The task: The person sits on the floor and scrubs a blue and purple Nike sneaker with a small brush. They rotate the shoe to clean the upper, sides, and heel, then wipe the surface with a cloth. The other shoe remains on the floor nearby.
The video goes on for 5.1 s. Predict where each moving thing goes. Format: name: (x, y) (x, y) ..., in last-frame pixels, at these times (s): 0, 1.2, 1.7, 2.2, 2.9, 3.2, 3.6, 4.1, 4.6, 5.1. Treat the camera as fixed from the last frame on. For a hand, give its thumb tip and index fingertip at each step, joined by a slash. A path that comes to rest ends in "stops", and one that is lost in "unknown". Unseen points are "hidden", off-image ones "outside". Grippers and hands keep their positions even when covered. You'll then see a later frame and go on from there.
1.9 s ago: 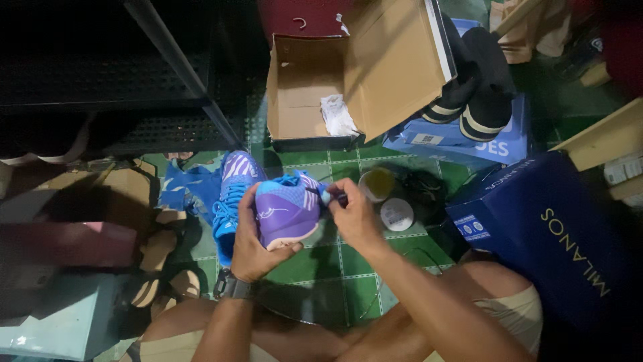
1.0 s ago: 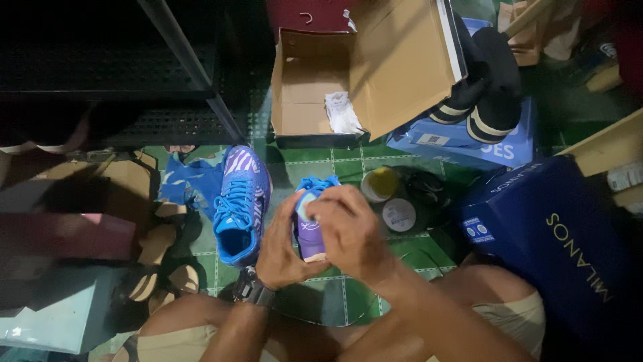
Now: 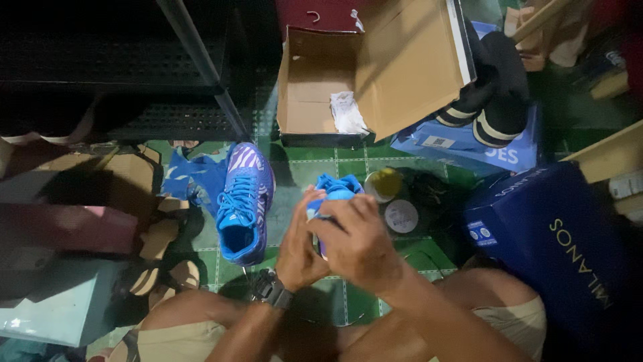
blue and purple Nike sneaker: (332, 201) (326, 202) (310, 202) (291, 203) (326, 185) (325, 192) (318, 193) (326, 191) (327, 206) (330, 194)
small blue and teal cloth: (316, 208) (306, 227) (339, 192) (329, 199) (335, 204) (312, 216) (350, 178) (294, 233) (358, 181) (299, 205)
left hand: (347, 251)/(325, 199) (338, 242)/(302, 189) (328, 237)/(277, 177) (293, 217)/(266, 189) (250, 219)/(293, 185) (265, 220)/(298, 191) (265, 227)/(296, 181) (272, 228)/(292, 184) (282, 235)/(298, 188) (276, 231)/(291, 187)
right hand: (323, 231)/(310, 225) (314, 247)/(302, 242) (345, 195)/(341, 187) (331, 203)/(330, 196) (344, 211)/(341, 198) (325, 225)/(315, 217) (365, 184)/(359, 171) (312, 245)/(298, 235) (373, 184)/(364, 173) (311, 239)/(296, 226)

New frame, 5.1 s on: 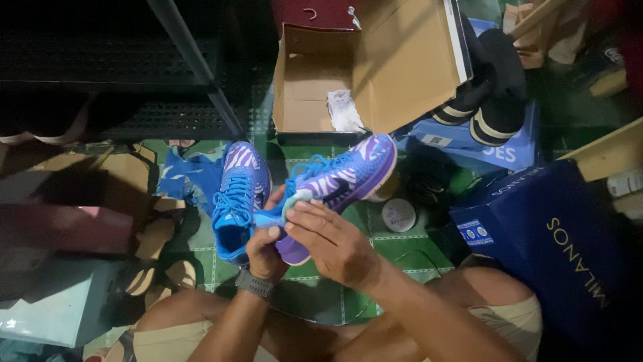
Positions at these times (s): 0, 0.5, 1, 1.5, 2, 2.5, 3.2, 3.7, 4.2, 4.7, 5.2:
blue and purple Nike sneaker: (327, 193) (316, 201) (320, 188) (318, 202) (325, 194) (319, 205) (315, 190) (326, 214) (307, 190) (315, 196) (316, 202)
small blue and teal cloth: (295, 204) (341, 165) (291, 210) (347, 167) (299, 213) (348, 168) (313, 206) (340, 177) (334, 185) (316, 203) (361, 165)
left hand: (272, 230)/(288, 186) (268, 228)/(286, 185) (262, 223)/(281, 190) (268, 231)/(288, 185) (274, 228)/(290, 187) (270, 233)/(291, 187) (260, 215)/(287, 185) (289, 233)/(304, 193) (255, 216)/(282, 181) (265, 225)/(284, 185) (268, 227)/(282, 186)
right hand: (307, 238)/(292, 226) (347, 187)/(342, 169) (318, 227)/(297, 220) (355, 184)/(347, 174) (314, 235)/(300, 225) (358, 182)/(350, 176) (326, 215)/(317, 215) (343, 193)/(338, 186) (342, 200)/(336, 198) (331, 220)/(318, 218) (372, 177)/(364, 174)

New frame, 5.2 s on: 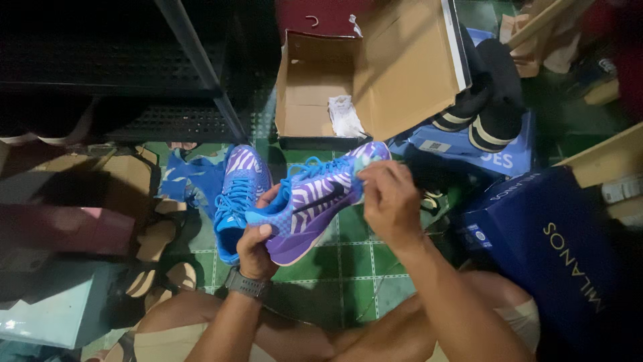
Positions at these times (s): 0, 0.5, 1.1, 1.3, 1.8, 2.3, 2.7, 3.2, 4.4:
blue and purple Nike sneaker: (315, 202) (328, 212) (310, 198) (321, 198) (314, 203) (306, 190) (317, 194) (316, 204) (331, 196)
small blue and teal cloth: (361, 166) (324, 189) (332, 189) (305, 209) (361, 160) (319, 200) (296, 224) (363, 162) (360, 164)
left hand: (269, 227)/(282, 186) (285, 235)/(301, 192) (263, 224)/(281, 186) (274, 227)/(289, 188) (266, 226)/(285, 186) (256, 219)/(280, 184) (265, 226)/(282, 185) (266, 232)/(284, 187) (327, 234)/(306, 182)
right hand: (371, 178)/(364, 175) (337, 212)/(324, 205) (339, 204)/(330, 194) (321, 227)/(307, 216) (364, 177)/(357, 166) (327, 217)/(319, 212) (317, 244)/(301, 240) (373, 176)/(360, 168) (354, 185)/(367, 151)

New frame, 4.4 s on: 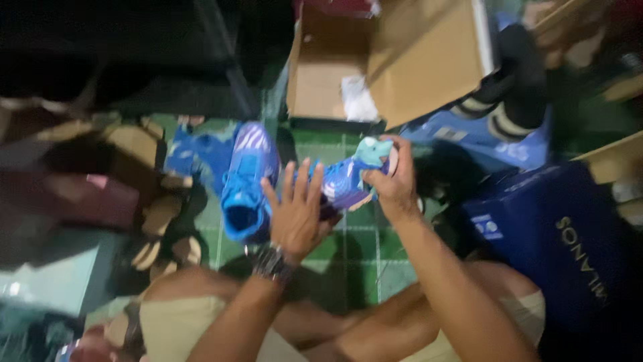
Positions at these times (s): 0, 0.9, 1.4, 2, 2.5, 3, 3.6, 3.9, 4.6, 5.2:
blue and purple Nike sneaker: (342, 183) (342, 183) (350, 197) (350, 202) (356, 204) (341, 217) (340, 212) (339, 212) (339, 217) (329, 212)
small blue and teal cloth: (373, 152) (372, 180) (391, 204) (395, 205) (392, 212) (386, 208) (369, 152) (358, 153) (350, 150) (328, 192)
left hand: (334, 222)/(317, 167) (344, 208)/(337, 176) (365, 227)/(341, 176) (364, 221)/(347, 182) (366, 231)/(341, 186) (337, 233)/(331, 181) (334, 215)/(321, 172) (339, 213)/(322, 173) (344, 215)/(327, 181) (322, 203)/(309, 172)
right hand: (366, 173)/(381, 139) (385, 184)/(369, 173) (400, 200)/(387, 198) (398, 198)/(394, 198) (394, 206)/(388, 206) (393, 204)/(386, 204) (374, 168)/(378, 151) (360, 172)/(370, 152) (363, 167)/(359, 161) (341, 197)/(336, 193)

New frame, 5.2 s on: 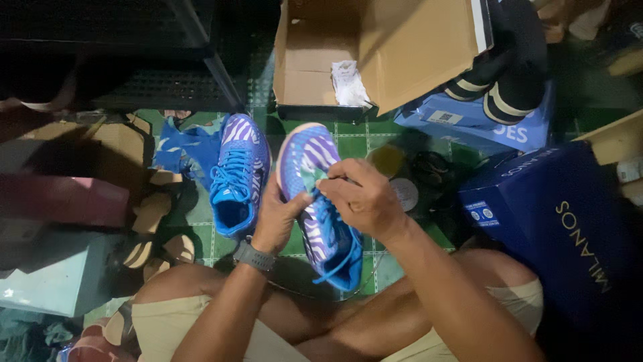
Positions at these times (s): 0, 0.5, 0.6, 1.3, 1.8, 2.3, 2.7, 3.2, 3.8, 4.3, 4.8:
blue and purple Nike sneaker: (320, 204) (326, 206) (322, 203) (319, 216) (339, 243) (311, 226) (298, 210) (308, 223) (295, 206) (330, 216) (318, 204)
small blue and teal cloth: (314, 184) (346, 141) (342, 145) (306, 186) (349, 142) (349, 145) (314, 188) (342, 144) (302, 266) (355, 151) (311, 218)
left hand: (311, 195)/(298, 164) (318, 202)/(303, 165) (311, 197)/(297, 163) (305, 194)/(306, 179) (328, 219)/(339, 186) (275, 180)/(324, 189) (256, 170)/(303, 172) (277, 172)/(323, 184) (264, 164)/(308, 174) (298, 177)/(336, 184) (286, 171)/(321, 178)
right hand: (328, 190)/(323, 185) (354, 157)/(353, 149) (348, 162)/(347, 152) (323, 195)/(312, 188) (361, 155)/(363, 147) (358, 161)/(362, 149) (327, 199)/(321, 189) (356, 164)/(354, 143) (326, 269)/(311, 267) (366, 155)/(363, 144) (327, 225)/(321, 223)

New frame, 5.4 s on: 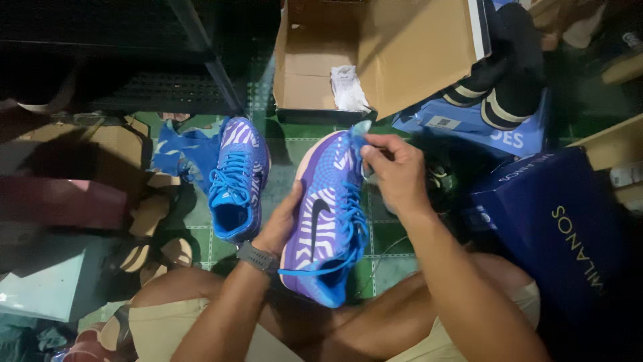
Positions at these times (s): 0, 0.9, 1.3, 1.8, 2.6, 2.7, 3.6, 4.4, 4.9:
blue and purple Nike sneaker: (325, 217) (319, 203) (327, 207) (326, 219) (325, 200) (324, 202) (319, 214) (313, 203) (314, 209)
small blue and teal cloth: (360, 139) (370, 144) (370, 142) (359, 136) (295, 214) (294, 219) (347, 149) (351, 159) (322, 194)
left hand: (299, 182)/(332, 192) (279, 175)/(320, 176) (292, 188)/(322, 192) (305, 193)/(335, 205) (290, 181)/(325, 186) (297, 185)/(328, 197) (292, 186)/(327, 196) (284, 180)/(319, 189) (291, 183)/(324, 192)
right hand: (365, 150)/(363, 141) (381, 151)/(379, 140) (370, 156)/(371, 141) (363, 153)/(362, 138) (307, 236)/(302, 227) (310, 243)/(302, 233) (361, 168)/(354, 157) (368, 172)/(362, 161) (339, 196)/(330, 190)

